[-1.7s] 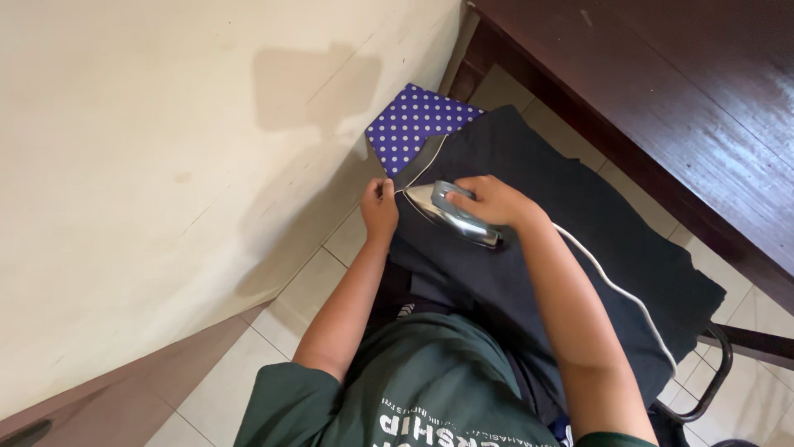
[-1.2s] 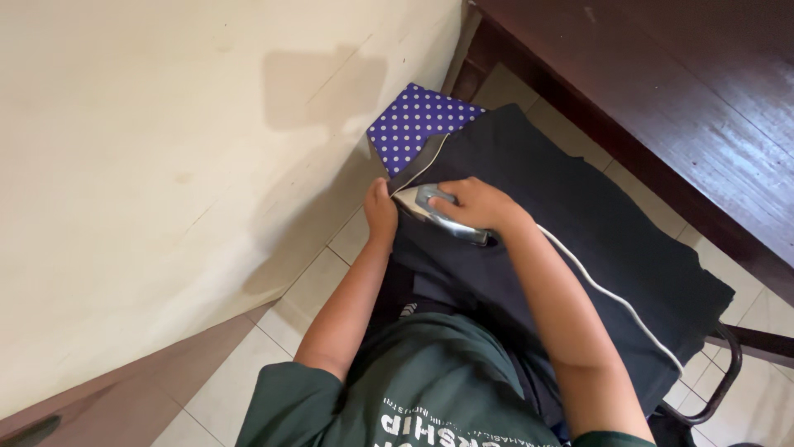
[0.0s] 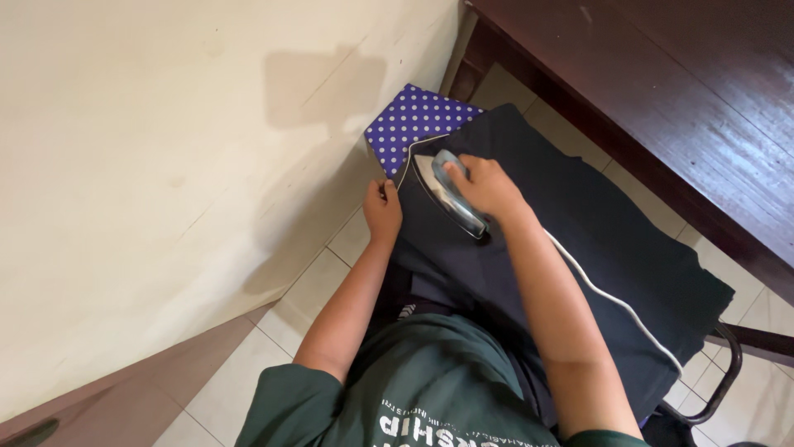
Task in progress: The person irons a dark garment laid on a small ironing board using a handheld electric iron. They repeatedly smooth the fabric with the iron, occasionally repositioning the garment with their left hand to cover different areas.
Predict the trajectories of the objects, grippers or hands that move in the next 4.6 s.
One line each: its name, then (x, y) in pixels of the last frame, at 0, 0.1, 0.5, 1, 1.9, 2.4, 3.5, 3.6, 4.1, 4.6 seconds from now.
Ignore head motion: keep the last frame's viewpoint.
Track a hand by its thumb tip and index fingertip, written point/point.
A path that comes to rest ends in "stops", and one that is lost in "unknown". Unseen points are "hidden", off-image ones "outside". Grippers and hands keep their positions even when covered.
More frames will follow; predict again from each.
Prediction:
silver and grey electric iron: (450, 192) (447, 197) (470, 181) (465, 181) (465, 184) (453, 211) (420, 203) (429, 185) (440, 194) (451, 184)
left hand: (389, 181)/(390, 187) (389, 181)/(390, 187) (392, 180)/(389, 186) (394, 181)/(391, 185) (393, 182)/(390, 186) (381, 184)/(385, 186) (353, 192)/(364, 177) (354, 191)/(365, 177) (365, 188)/(375, 177) (365, 187)/(376, 177)
right hand: (446, 164)/(456, 169) (440, 176)/(446, 179) (469, 148)/(477, 158) (463, 148)/(474, 159) (463, 152)/(473, 161) (448, 198)/(450, 196) (412, 192)/(419, 186) (427, 158)/(436, 158) (434, 176)/(443, 174) (451, 159)/(461, 164)

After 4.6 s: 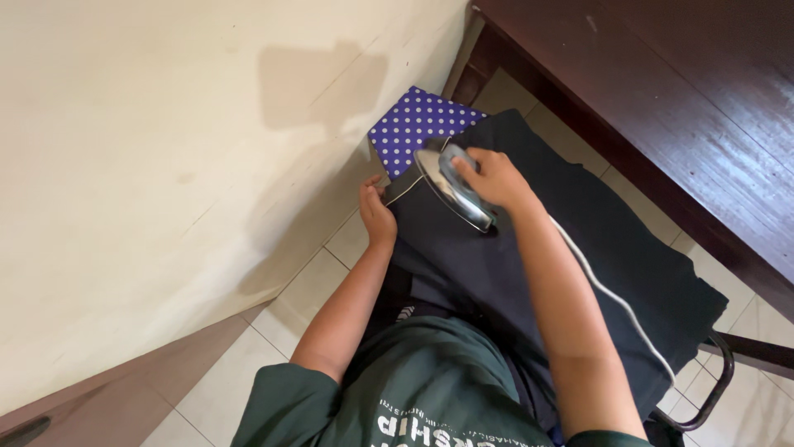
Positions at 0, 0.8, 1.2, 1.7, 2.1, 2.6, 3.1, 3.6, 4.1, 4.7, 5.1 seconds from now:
silver and grey electric iron: (455, 187) (461, 171) (449, 183) (443, 198) (427, 214) (412, 207) (472, 183) (443, 220) (446, 217) (434, 227) (433, 232)
left hand: (369, 188)/(380, 179) (398, 186)/(392, 188) (371, 186)/(390, 190) (354, 193)/(383, 187) (348, 195)/(371, 181) (346, 197)/(361, 177) (394, 187)/(390, 189) (387, 186)/(389, 188) (387, 187)/(392, 190) (353, 187)/(387, 189) (353, 186)/(388, 185)
right hand: (457, 163)/(466, 169) (467, 142)/(477, 148) (451, 153)/(458, 164) (441, 175)/(448, 177) (418, 204)/(422, 199) (401, 193)/(411, 188) (472, 157)/(478, 160) (435, 208)/(443, 211) (436, 205)/(442, 205) (422, 218)/(427, 214) (417, 228)/(426, 223)

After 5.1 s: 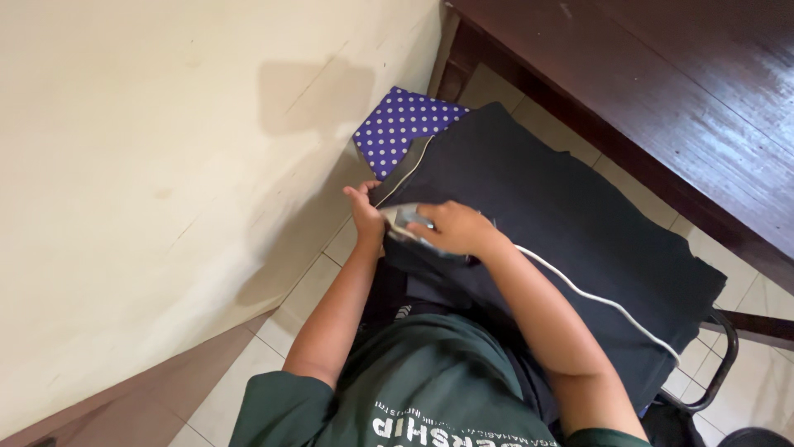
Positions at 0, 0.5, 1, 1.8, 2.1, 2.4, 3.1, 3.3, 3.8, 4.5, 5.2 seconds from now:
silver and grey electric iron: (427, 230) (458, 198) (481, 178) (471, 193) (469, 197) (473, 181) (492, 182) (511, 172) (496, 168) (480, 178) (476, 182)
left hand: (345, 188)/(381, 185) (368, 183)/(379, 172) (417, 150)/(423, 134) (413, 149)/(420, 135) (412, 149)/(419, 135) (414, 150)/(421, 137) (434, 160)/(428, 131) (435, 160)/(427, 128) (433, 164)/(427, 129) (433, 163)/(423, 129) (433, 163)/(422, 121)
right hand: (410, 227)/(420, 221) (454, 177)/(463, 178) (478, 152)/(490, 158) (464, 174)/(475, 175) (461, 190)/(468, 186) (471, 156)/(480, 160) (491, 158)/(499, 162) (516, 138)/(526, 153) (503, 138)/(511, 150) (483, 155)/(490, 161) (470, 165)/(477, 165)

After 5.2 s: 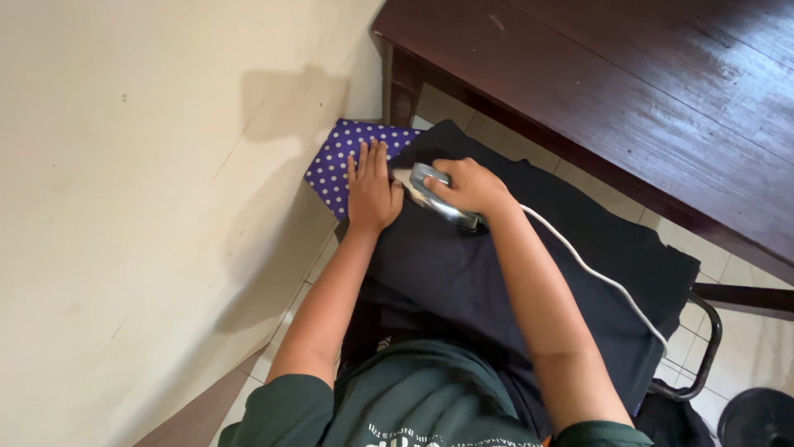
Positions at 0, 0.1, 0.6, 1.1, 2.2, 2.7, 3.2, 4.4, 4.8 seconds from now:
silver and grey electric iron: (438, 196) (436, 192) (444, 180) (470, 196) (474, 167) (462, 170) (460, 171) (442, 189) (438, 195)
left hand: (396, 182)/(379, 143) (396, 183)/(380, 143) (411, 183)/(392, 145) (412, 183)/(397, 149) (409, 183)/(395, 152) (408, 182)/(395, 151) (407, 182)/(393, 151) (408, 185)/(379, 144) (410, 186)/(377, 144)
right hand: (429, 181)/(437, 179) (426, 175)/(436, 173) (436, 154)/(443, 154) (471, 176)/(477, 174) (477, 133)/(490, 136) (462, 133)/(474, 140) (458, 130)/(470, 141) (434, 172)/(443, 172) (431, 183)/(436, 182)

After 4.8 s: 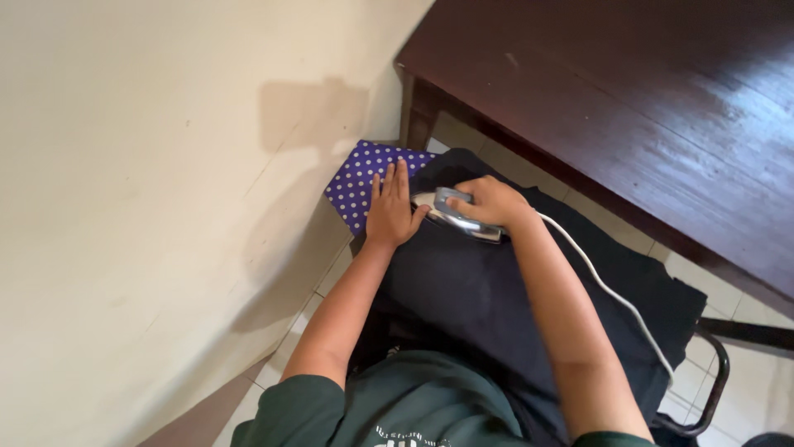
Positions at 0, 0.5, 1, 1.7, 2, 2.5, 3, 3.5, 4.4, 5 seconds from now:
silver and grey electric iron: (458, 214) (455, 208) (466, 193) (489, 187) (502, 188) (514, 203) (506, 198) (495, 192) (486, 186) (471, 203)
left hand: (430, 204)/(400, 163) (431, 204)/(400, 162) (432, 205)/(421, 167) (432, 205)/(418, 171) (429, 204)/(417, 171) (430, 204)/(418, 171) (429, 204)/(418, 171) (429, 203)/(417, 170) (429, 201)/(410, 166) (410, 191)/(398, 166)
right hand: (451, 203)/(456, 201) (446, 189)/(453, 189) (456, 168)/(466, 168) (483, 159)/(494, 172) (503, 147)/(516, 167) (515, 171)/(525, 185) (508, 162)/(523, 170) (502, 156)/(509, 171) (491, 145)/(497, 163) (475, 165)/(486, 181)

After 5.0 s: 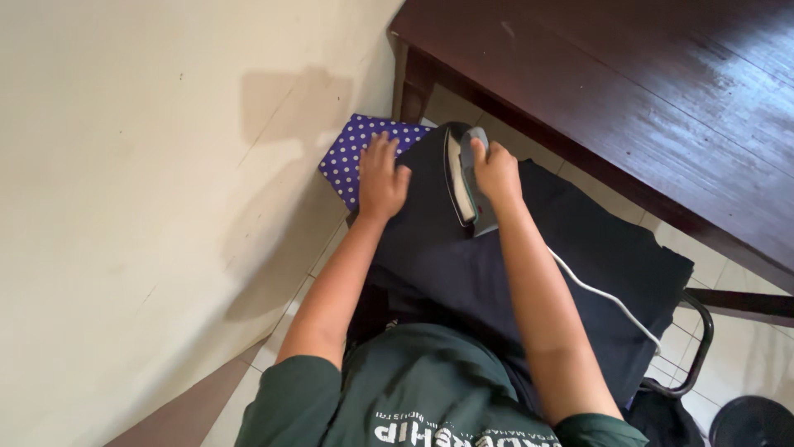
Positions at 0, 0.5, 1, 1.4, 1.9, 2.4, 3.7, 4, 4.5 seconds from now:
silver and grey electric iron: (469, 179) (457, 192) (437, 207) (439, 205) (423, 253) (417, 255) (421, 240) (424, 256) (434, 268)
left hand: (406, 166)/(394, 140) (382, 173)/(377, 163) (383, 169)/(373, 174) (384, 171)/(375, 178) (384, 173)/(373, 180) stops
right hand: (473, 138)/(484, 156) (456, 162)/(467, 173) (436, 193)/(445, 194) (432, 188)/(443, 192) (409, 253)/(421, 245) (403, 258)/(415, 247) (399, 239)/(412, 236) (406, 254)/(416, 245) (418, 281)/(424, 267)

